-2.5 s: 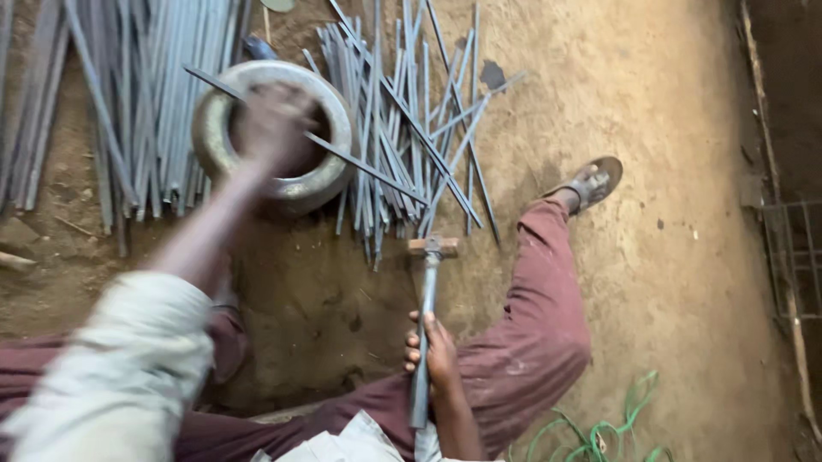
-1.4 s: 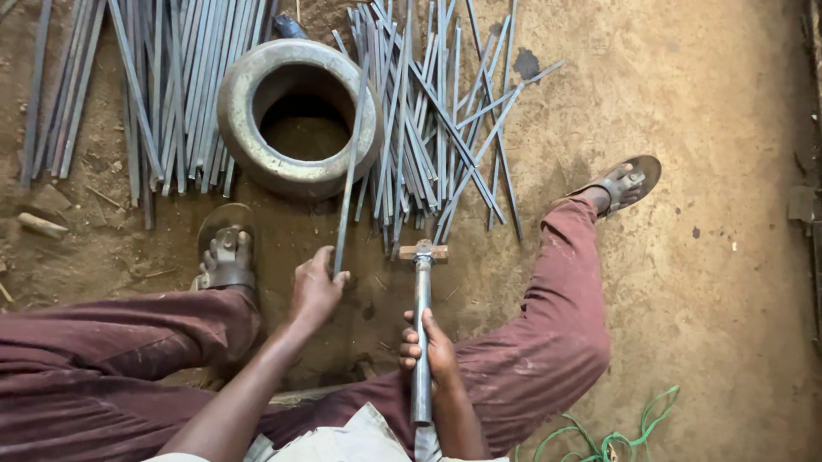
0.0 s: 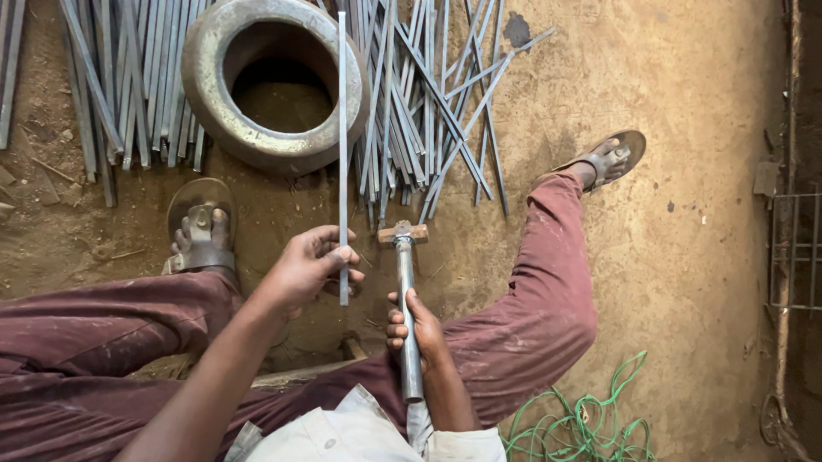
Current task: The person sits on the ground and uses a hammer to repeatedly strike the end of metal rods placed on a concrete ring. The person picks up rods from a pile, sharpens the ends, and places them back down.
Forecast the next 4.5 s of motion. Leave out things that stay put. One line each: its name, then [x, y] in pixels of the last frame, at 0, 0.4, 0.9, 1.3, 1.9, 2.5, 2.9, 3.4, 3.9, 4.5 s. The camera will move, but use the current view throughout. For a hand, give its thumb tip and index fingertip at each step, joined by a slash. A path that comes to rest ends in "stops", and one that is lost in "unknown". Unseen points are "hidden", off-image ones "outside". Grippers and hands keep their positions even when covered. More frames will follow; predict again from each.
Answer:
metal-handled hammer: [407, 293] [405, 295] [408, 207] [345, 137] [489, 67] [503, 10] [419, 67] [384, 93] [388, 169] [395, 171]
square steel rod: [343, 158] [305, 143] [303, 141] [313, 131] [303, 136] [316, 141] [319, 135] [321, 145] [310, 161] [313, 158]
left hand: [347, 249]/[352, 239] [317, 250]/[315, 237] [306, 225]/[309, 242] [312, 216]/[319, 235] [313, 217]/[305, 236] [310, 218]/[312, 234] [313, 217]/[315, 227] [315, 220]/[313, 236] [304, 213]/[326, 228] [307, 211]/[331, 213]
right hand: [414, 292]/[393, 297] [412, 292]/[392, 297] [390, 258]/[392, 236] [345, 151]/[359, 153] [429, 144]/[420, 128] [423, 77]/[423, 72] [409, 97]/[408, 119] [372, 118]/[386, 130] [379, 184]/[387, 188] [388, 187]/[384, 199]

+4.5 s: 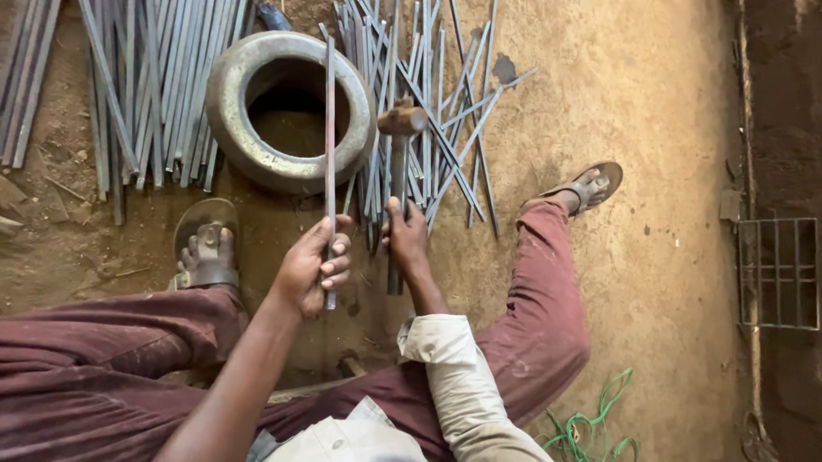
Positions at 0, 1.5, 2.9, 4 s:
metal-handled hammer: [398, 186] [386, 153] [375, 187] [373, 187]
square steel rod: [330, 173] [302, 162] [320, 166] [320, 161]
left hand: [324, 222]/[346, 224] [308, 236]/[310, 244] [316, 220]/[331, 214] [317, 217]/[338, 208]
right hand: [393, 201]/[388, 212] [378, 175]/[383, 181] [370, 205]/[370, 211] [369, 204]/[368, 215]

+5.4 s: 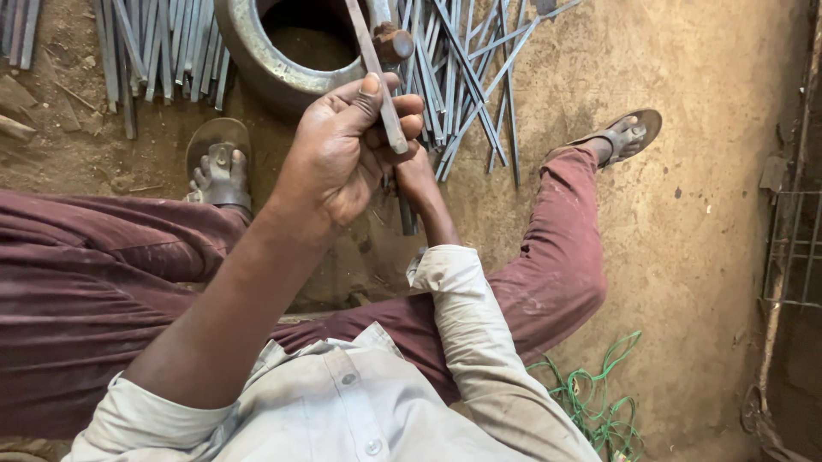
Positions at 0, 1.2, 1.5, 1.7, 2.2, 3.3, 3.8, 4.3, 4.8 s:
metal-handled hammer: [401, 126] [402, 115] [404, 114] [403, 118] [382, 62] [414, 112] [408, 128] stops
square steel rod: [366, 45] [359, 29] [339, 39] [330, 29] [333, 28] outside outside [338, 24] [350, 65]
left hand: [365, 76]/[390, 80] [359, 90]/[375, 98] [340, 110]/[343, 118] [328, 94]/[332, 106] [328, 83]/[336, 105] [326, 64]/[349, 90] [331, 57]/[360, 84] [326, 97]/[360, 124] [338, 143]/[376, 144]
right hand: [391, 137]/[381, 149] [393, 131]/[387, 131] [397, 131]/[395, 147] [398, 126]/[396, 144] [383, 70]/[396, 84] [407, 129]/[409, 146] [401, 138]/[405, 160] stops

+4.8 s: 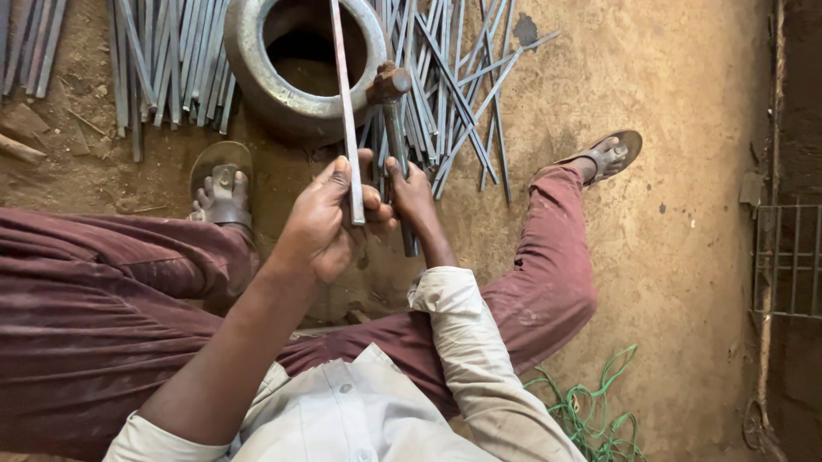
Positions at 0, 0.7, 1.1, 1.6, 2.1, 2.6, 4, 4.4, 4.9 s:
metal-handled hammer: [397, 144] [396, 146] [395, 146] [394, 144] [395, 145] [396, 146] [463, 17] [410, 65] [389, 136]
square steel rod: [344, 90] [342, 90] [344, 87] [345, 88] [350, 95] [337, 111] [334, 106] [329, 117] [346, 111]
left hand: [335, 159]/[369, 159] [335, 159]/[367, 150] [327, 149]/[363, 150] [327, 150]/[363, 152] [336, 151]/[372, 157] [342, 194]/[347, 203] [327, 181]/[339, 213] [324, 183]/[334, 214] [352, 180]/[363, 176]
right hand: [390, 159]/[392, 176] [389, 161]/[388, 173] [389, 160]/[391, 174] [387, 159]/[389, 171] [387, 159]/[388, 173] [388, 158]/[391, 175] [407, 56]/[424, 62] [389, 110]/[396, 107] [378, 168]/[386, 162]

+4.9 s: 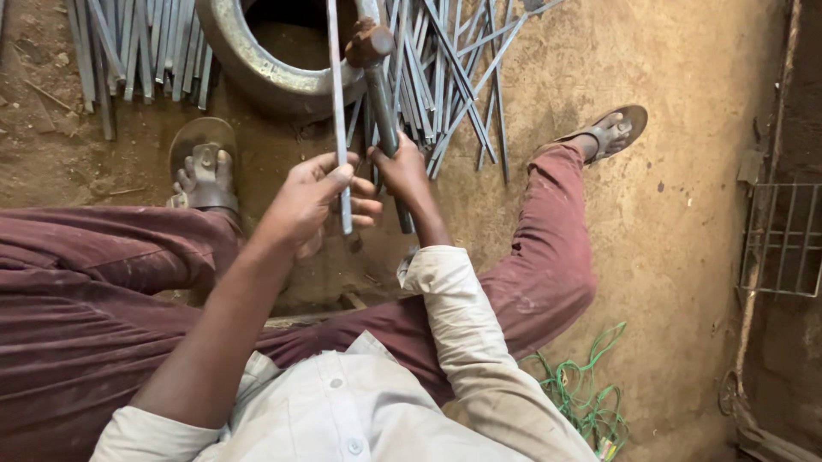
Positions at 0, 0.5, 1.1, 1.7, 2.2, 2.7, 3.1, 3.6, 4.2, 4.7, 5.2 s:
metal-handled hammer: [384, 115] [390, 118] [395, 5] [384, 117] [380, 116] [382, 118] [382, 114] [382, 112] [383, 113] [384, 123] [384, 124]
square steel rod: [338, 90] [328, 96] [327, 81] [341, 69] [343, 75] [355, 67] [367, 70] [367, 75] [370, 75] [373, 77] [376, 80]
left hand: [344, 167]/[356, 161] [335, 180]/[332, 177] [327, 186]/[316, 176] [343, 151]/[363, 146] [348, 135]/[369, 133] [364, 107]/[381, 112] [368, 110]/[384, 109] [364, 114]/[384, 107] [366, 101]/[388, 103] [369, 99]/[386, 88] [371, 98]/[392, 92]
right hand: [372, 150]/[381, 143] [370, 146]/[378, 141] [385, 51]/[390, 47] [377, 153]/[381, 145] [380, 144]/[371, 144] [362, 150]/[362, 148] [364, 148]/[365, 148] [372, 141]/[366, 145] [369, 146]/[366, 154] [363, 145]/[363, 142] [365, 141]/[362, 135]

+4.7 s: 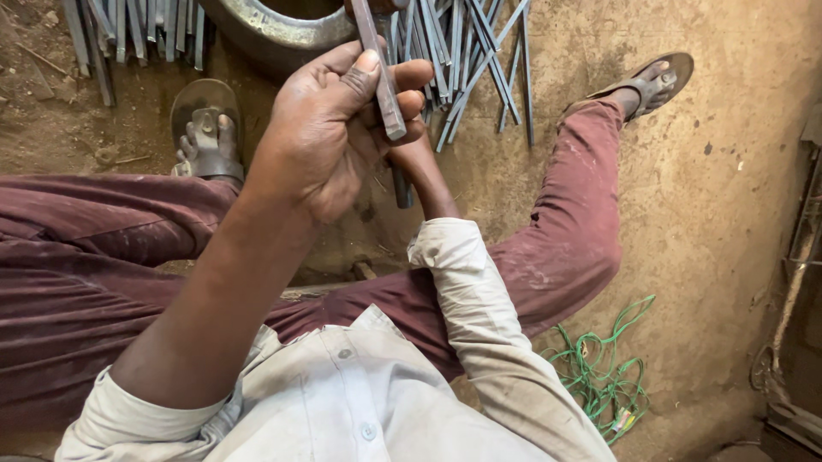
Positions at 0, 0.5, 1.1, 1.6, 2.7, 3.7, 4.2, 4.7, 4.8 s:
metal-handled hammer: [393, 87] [394, 89] [395, 90] [392, 90] [573, 157] [452, 167] [374, 195] stops
square steel rod: [367, 26] [371, 30] [357, 26] [362, 29] [341, 8] [323, 24] outside outside [361, 1]
left hand: [361, 53]/[384, 41] [364, 52]/[391, 45] [342, 47]/[374, 46] [349, 43]/[376, 48] [406, 71]/[395, 70] [347, 149]/[347, 152] [335, 24]/[361, 38] [369, 40]/[389, 34] [382, 50]/[395, 34]
right hand: [370, 113]/[371, 108] [373, 108]/[370, 101] [369, 105]/[370, 116] [371, 106]/[371, 115] [532, 176]/[537, 182] [433, 190]/[436, 191] [365, 214]/[374, 215] stops

